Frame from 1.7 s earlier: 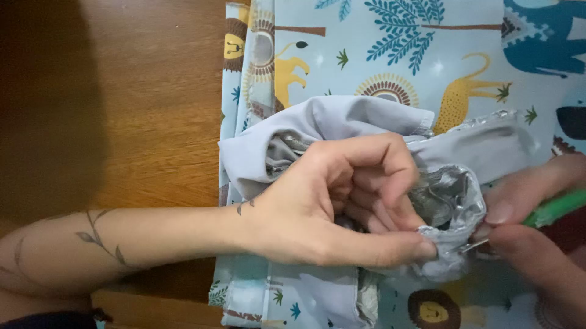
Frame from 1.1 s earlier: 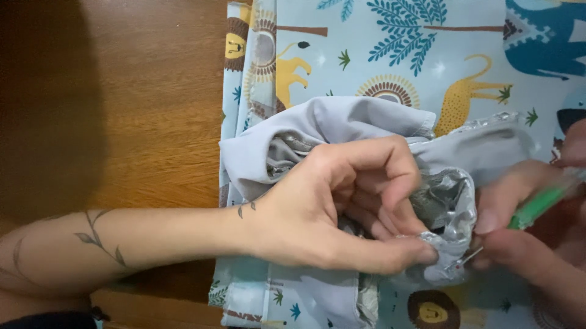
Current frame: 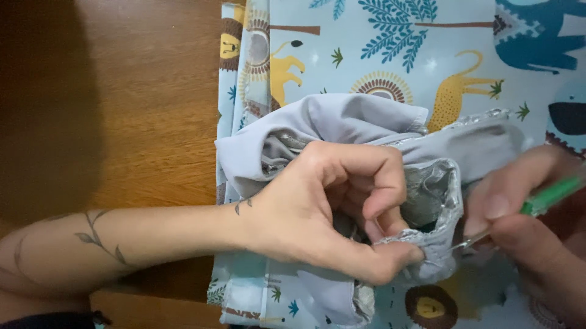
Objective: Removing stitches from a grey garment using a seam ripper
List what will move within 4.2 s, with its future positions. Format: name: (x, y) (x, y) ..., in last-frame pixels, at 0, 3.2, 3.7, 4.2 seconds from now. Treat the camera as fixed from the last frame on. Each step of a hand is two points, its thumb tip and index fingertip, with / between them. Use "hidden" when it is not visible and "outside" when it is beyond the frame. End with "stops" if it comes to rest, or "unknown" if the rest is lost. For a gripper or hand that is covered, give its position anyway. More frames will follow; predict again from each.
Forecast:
grey garment: (366, 133) (392, 160) (415, 171) (408, 166)
green-handled seam ripper: (536, 205) (544, 315) hidden hidden
left hand: (410, 260)/(360, 218) (394, 232)/(334, 200) (411, 236)/(378, 204) (421, 234)/(389, 197)
right hand: (493, 215)/(494, 208) (475, 241)/(527, 273) (478, 301)/(463, 243) (467, 313)/(439, 267)

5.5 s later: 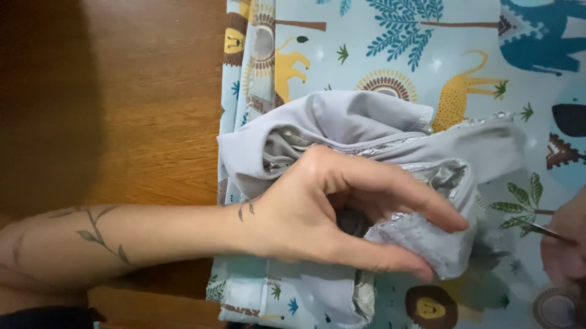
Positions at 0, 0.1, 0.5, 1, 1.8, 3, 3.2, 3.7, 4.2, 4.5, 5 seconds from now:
grey garment: (375, 149) (377, 150) (377, 151) (380, 151) (382, 152) (400, 149) stops
green-handled seam ripper: hidden (568, 234) (552, 238) (538, 221) (531, 217) (575, 222) (571, 222) (565, 221) (538, 204) (569, 203) (558, 219)
left hand: (420, 278)/(455, 221) (420, 277)/(455, 223) (422, 279)/(460, 223) (421, 278)/(458, 222) (426, 278)/(460, 221) (436, 260)/(463, 207) stops

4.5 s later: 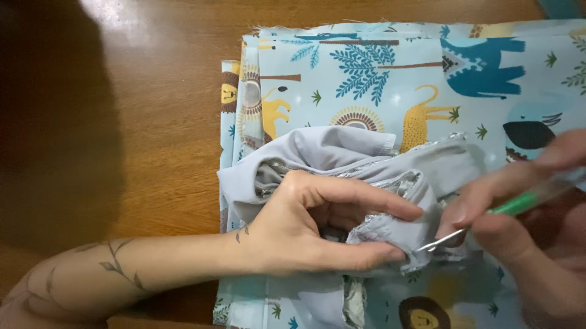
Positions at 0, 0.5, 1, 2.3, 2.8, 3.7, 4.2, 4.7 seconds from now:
grey garment: (357, 171) (358, 171) (357, 171) (357, 169) (358, 170) (386, 169) (386, 171) (368, 185)
green-handled seam ripper: (508, 207) (505, 222) (501, 218) (498, 212) (547, 204) (449, 259) (540, 237) (575, 214)
left hand: (392, 262)/(415, 215) (393, 263)/(415, 213) (390, 261)/(414, 214) (391, 260)/(415, 213) (393, 266)/(415, 217) (395, 263)/(382, 214) (394, 264)/(379, 216) (390, 250)/(416, 252)
right hand: (483, 211)/(527, 159) (467, 217)/(482, 203) (463, 220)/(495, 180) (468, 213)/(509, 160) (491, 219)/(486, 230) (419, 248)/(423, 237) (476, 208)/(492, 216) outside

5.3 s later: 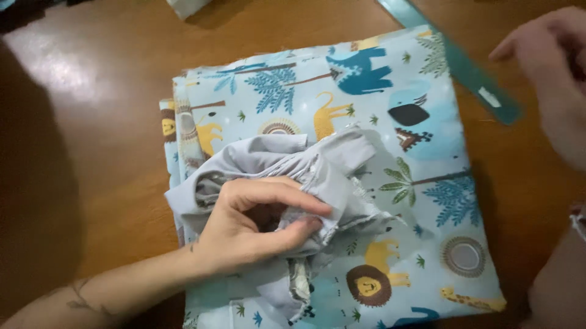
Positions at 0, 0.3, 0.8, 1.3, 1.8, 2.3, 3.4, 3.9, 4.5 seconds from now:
grey garment: (286, 170) (277, 172) (273, 171) stops
green-handled seam ripper: (456, 128) (465, 106) (429, 138) (422, 161) (407, 188) (395, 195) (398, 207) (398, 206) (396, 199)
left hand: (318, 223)/(327, 212) (318, 235)/(322, 211) (315, 236)/(322, 206) (309, 227)/(322, 220) (315, 242)/(321, 199) (310, 236)/(318, 191) (312, 239)/(319, 191) stops
right hand: (518, 31)/(503, 57) (492, 94)/(449, 91) (437, 148)/(438, 126) (422, 162)/(425, 136) (412, 197)/(415, 169) (392, 207)/(395, 173) (396, 208)/(403, 185) (394, 208)/(399, 183) (384, 202)/(387, 179)

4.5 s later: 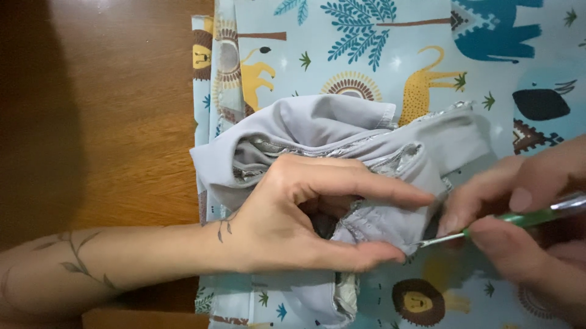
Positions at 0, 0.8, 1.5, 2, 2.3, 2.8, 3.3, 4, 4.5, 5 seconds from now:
green-handled seam ripper: (508, 221) (476, 182) (450, 182) (488, 190) (494, 194) (490, 193) (475, 189) (468, 180) (465, 223) (462, 261)
left hand: (397, 260)/(420, 198) (396, 259)/(421, 197) (399, 256)/(424, 199) (397, 255)/(420, 199) (395, 255)/(419, 199) (396, 253)/(420, 196) (397, 252)/(420, 198) (396, 243)/(418, 192) (397, 244)/(416, 191) (397, 232)/(415, 173)
right hand: (484, 218)/(502, 192) (445, 198)/(448, 176) (451, 185)/(442, 173) (501, 195)/(492, 165) (498, 201)/(490, 165) (492, 200)/(488, 165) (471, 194)/(474, 171) (467, 174)/(451, 160) (501, 248)/(496, 217) (420, 236)/(413, 211)

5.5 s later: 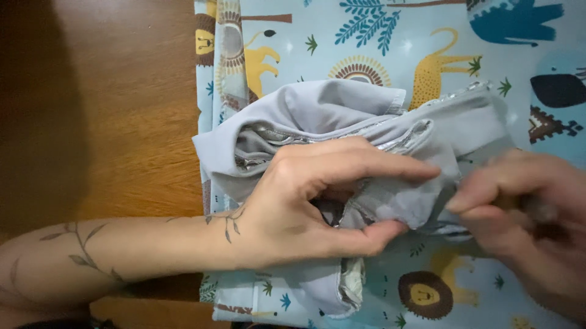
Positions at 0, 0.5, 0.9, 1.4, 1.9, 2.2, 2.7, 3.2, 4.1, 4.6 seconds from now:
grey garment: (359, 130) (356, 111) (357, 135) (355, 132) (354, 136) (354, 136) (354, 136) (354, 134) (351, 135) (356, 136)
green-handled seam ripper: (540, 212) (535, 221) (532, 226) (528, 233) (513, 220) (508, 219) (506, 219) (487, 204) (476, 249) (471, 274)
left hand: (405, 225)/(426, 171) (404, 234)/(416, 167) (401, 238)/(414, 218) (401, 243)/(419, 195) (399, 248)/(417, 195) (400, 246)/(418, 192) (402, 245)/(420, 193) (400, 244)/(420, 189) (402, 241)/(419, 185) (397, 233)/(418, 175)
right hand: (473, 211)/(457, 196) (535, 248)/(519, 240) (557, 271)/(499, 258) (552, 247)/(527, 217) (537, 217)/(534, 199) (538, 220)/(530, 200) (535, 218)/(537, 200) (522, 200)/(509, 174) (517, 248)/(527, 223) (441, 238)/(410, 198)

